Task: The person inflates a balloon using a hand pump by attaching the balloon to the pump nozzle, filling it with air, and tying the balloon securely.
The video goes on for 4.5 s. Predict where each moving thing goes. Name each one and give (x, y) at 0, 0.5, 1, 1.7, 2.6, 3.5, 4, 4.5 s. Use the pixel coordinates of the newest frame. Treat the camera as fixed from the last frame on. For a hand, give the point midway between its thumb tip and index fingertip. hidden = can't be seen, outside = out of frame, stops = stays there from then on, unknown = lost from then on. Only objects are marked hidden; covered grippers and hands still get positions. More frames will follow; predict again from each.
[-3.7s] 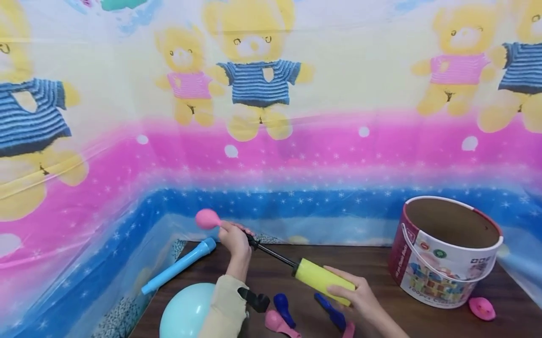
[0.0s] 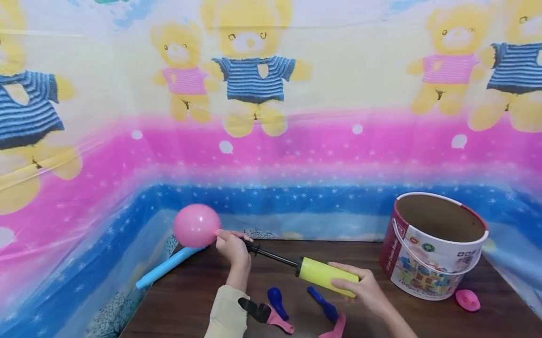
yellow hand pump: (320, 275) (317, 275) (314, 276) (345, 272) (359, 277) stops
pink balloon: hidden (200, 235) (205, 245) (196, 235) (275, 217) (272, 219) (305, 229) (304, 265)

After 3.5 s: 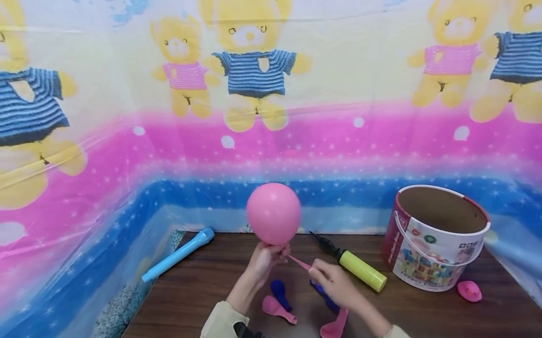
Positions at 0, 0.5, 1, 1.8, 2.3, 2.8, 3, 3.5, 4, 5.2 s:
pink balloon: (274, 213) (307, 223) (306, 258) (314, 278) (311, 279) (315, 295) (320, 294) (323, 284) (317, 290) (318, 300)
left hand: (280, 239) (285, 247) (301, 262) (288, 251) (290, 252) (289, 254) (293, 252) (295, 252) (296, 253) (304, 258)
right hand: (303, 267) (297, 245) (306, 247) (290, 250) (291, 252) (294, 258) (297, 255) (301, 256) (302, 256) (302, 266)

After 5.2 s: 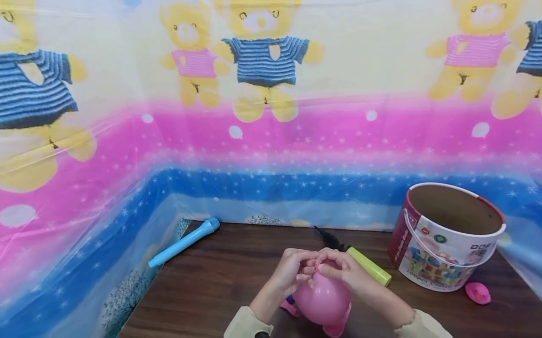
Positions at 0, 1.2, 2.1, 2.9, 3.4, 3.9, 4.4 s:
pink balloon: (322, 296) (336, 294) (337, 287) (310, 207) (311, 255) (306, 291) (308, 286)
left hand: (309, 253) (311, 248) (315, 243) (322, 233) (320, 222) (319, 246) (317, 245)
right hand: (308, 261) (313, 251) (315, 242) (328, 215) (314, 223) (339, 210) (337, 214)

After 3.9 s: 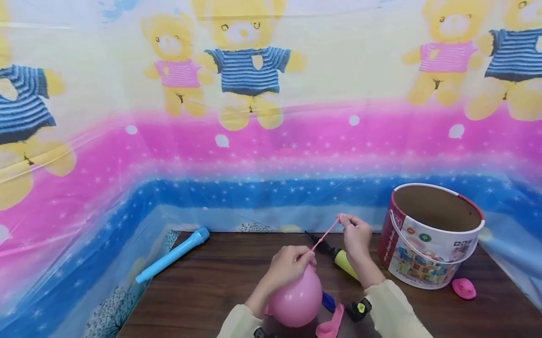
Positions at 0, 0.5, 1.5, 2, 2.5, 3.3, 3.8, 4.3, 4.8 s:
yellow hand pump: (343, 260) (343, 260) (343, 260) (343, 260) (343, 260) (342, 262) (337, 263) (333, 265) (338, 267)
pink balloon: (296, 297) (297, 290) (320, 256) (355, 225) (356, 238) stops
pink balloon: (272, 313) (272, 313) (272, 313) (272, 313) (278, 309) (278, 302) (260, 290) (260, 280) (263, 281)
left hand: (309, 251) (307, 249) (289, 252) (285, 287) (281, 312) (281, 300) (273, 273) (270, 258) (271, 257)
right hand: (328, 213) (325, 218) (334, 225) (359, 229) (362, 240) (354, 259) (355, 261) (363, 261) (359, 262)

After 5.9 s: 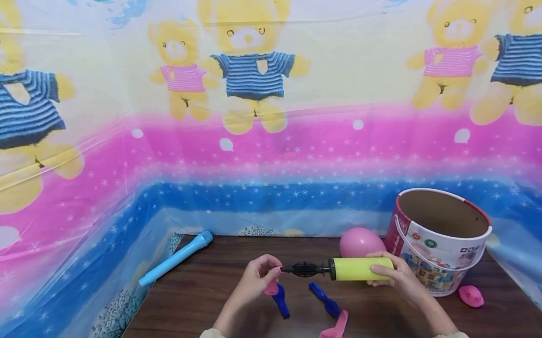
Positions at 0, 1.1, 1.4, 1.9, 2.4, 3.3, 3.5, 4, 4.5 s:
yellow hand pump: (351, 269) (335, 270) (328, 271) (313, 276) (302, 278) (301, 277) (301, 277) (313, 281) (308, 266)
pink balloon: (272, 284) (268, 247) (266, 243) (249, 243) (241, 241) (240, 239) (240, 237) (225, 230) (210, 224)
left hand: (277, 263) (274, 244) (269, 234) (256, 224) (246, 228) (246, 226) (242, 226) unknown
right hand: (358, 256) (339, 260) (332, 262) (317, 271) (303, 268) (301, 267) (302, 267) (312, 265) (306, 256)

